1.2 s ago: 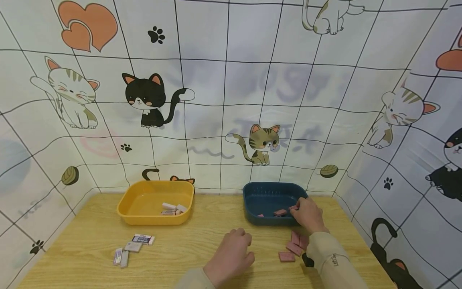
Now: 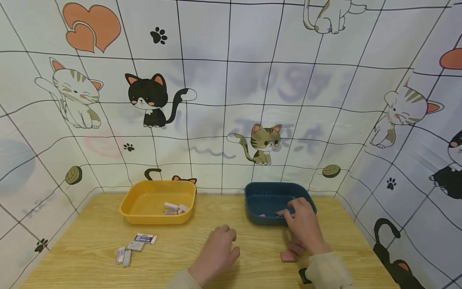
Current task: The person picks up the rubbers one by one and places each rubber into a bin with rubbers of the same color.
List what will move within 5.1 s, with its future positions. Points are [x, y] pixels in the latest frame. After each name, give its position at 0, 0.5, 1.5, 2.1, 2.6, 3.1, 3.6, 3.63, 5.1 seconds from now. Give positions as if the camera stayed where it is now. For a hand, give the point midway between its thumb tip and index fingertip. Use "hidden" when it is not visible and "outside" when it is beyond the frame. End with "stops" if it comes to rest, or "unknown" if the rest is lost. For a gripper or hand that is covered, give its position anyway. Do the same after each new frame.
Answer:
left hand: [239, 246] [219, 243] [183, 242] [164, 241] [155, 239] [154, 237] [153, 237] stops
right hand: [290, 209] [278, 216] [258, 229] [250, 234] [245, 239] [239, 244] [233, 247] [233, 247] [224, 249]

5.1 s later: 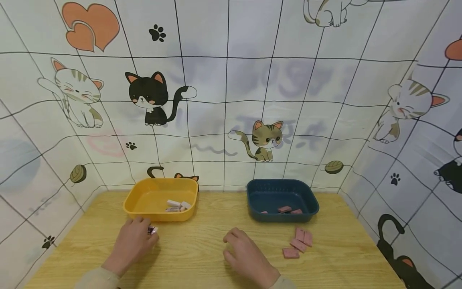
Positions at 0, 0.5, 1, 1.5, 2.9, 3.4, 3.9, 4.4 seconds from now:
white eraser with purple label: [151, 230] [153, 222] [154, 214] [158, 208] hidden [157, 208] stops
left hand: [154, 233] [156, 223] [157, 214] [160, 209] [162, 205] [158, 203] [158, 206] [165, 211]
right hand: [227, 246] [226, 245] [226, 240] [225, 237] [226, 228] [229, 227] [233, 226] [239, 226]

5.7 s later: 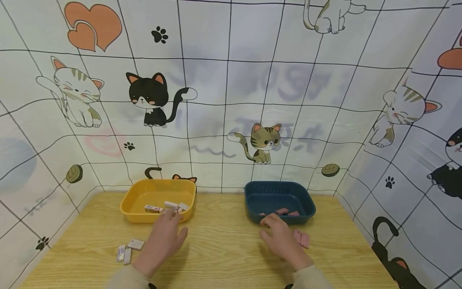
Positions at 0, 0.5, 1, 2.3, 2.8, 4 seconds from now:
pink eraser: [297, 235] hidden hidden [297, 236] [296, 235] [291, 223]
left hand: [187, 223] [199, 226] [207, 231] [225, 232] [225, 233] [239, 239]
right hand: [263, 228] [275, 230] [287, 232] [297, 238] [296, 237] [293, 225]

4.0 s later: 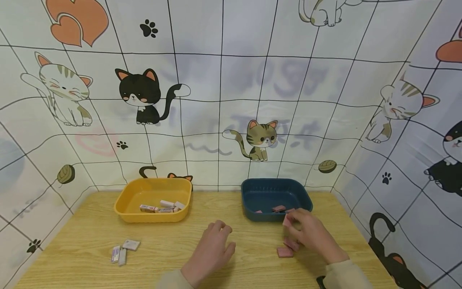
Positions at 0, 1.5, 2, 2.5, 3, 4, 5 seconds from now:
pink eraser: [288, 221] [263, 204] stops
left hand: [235, 238] [244, 245] [246, 244] [235, 242] [217, 238] [177, 238] [146, 239]
right hand: [290, 222] [265, 207] [265, 204] [268, 208] [264, 215] [250, 225] [230, 239]

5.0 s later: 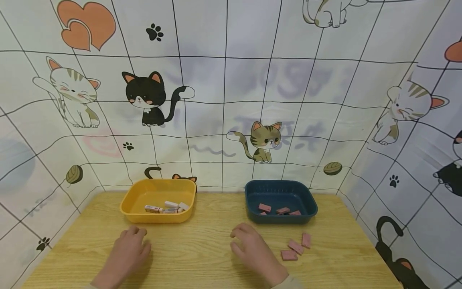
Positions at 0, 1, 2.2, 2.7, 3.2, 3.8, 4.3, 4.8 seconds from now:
white eraser: hidden [139, 244] [134, 235] [134, 223] [136, 209] hidden hidden hidden
left hand: [150, 239] [143, 243] [139, 235] [135, 223] [140, 208] [142, 204] stops
right hand: [234, 240] [220, 248] [212, 250] [214, 244] [217, 239] stops

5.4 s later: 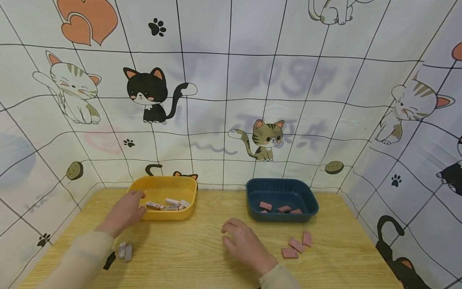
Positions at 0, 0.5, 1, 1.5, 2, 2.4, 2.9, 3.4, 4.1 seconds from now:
left hand: [146, 203] [160, 206] [171, 209] [184, 211] [195, 220] [205, 229] [218, 239] [229, 243] [243, 247]
right hand: [225, 235] [233, 233] [242, 231] [255, 228] [270, 228] [282, 228] [296, 231] [304, 235] [307, 240]

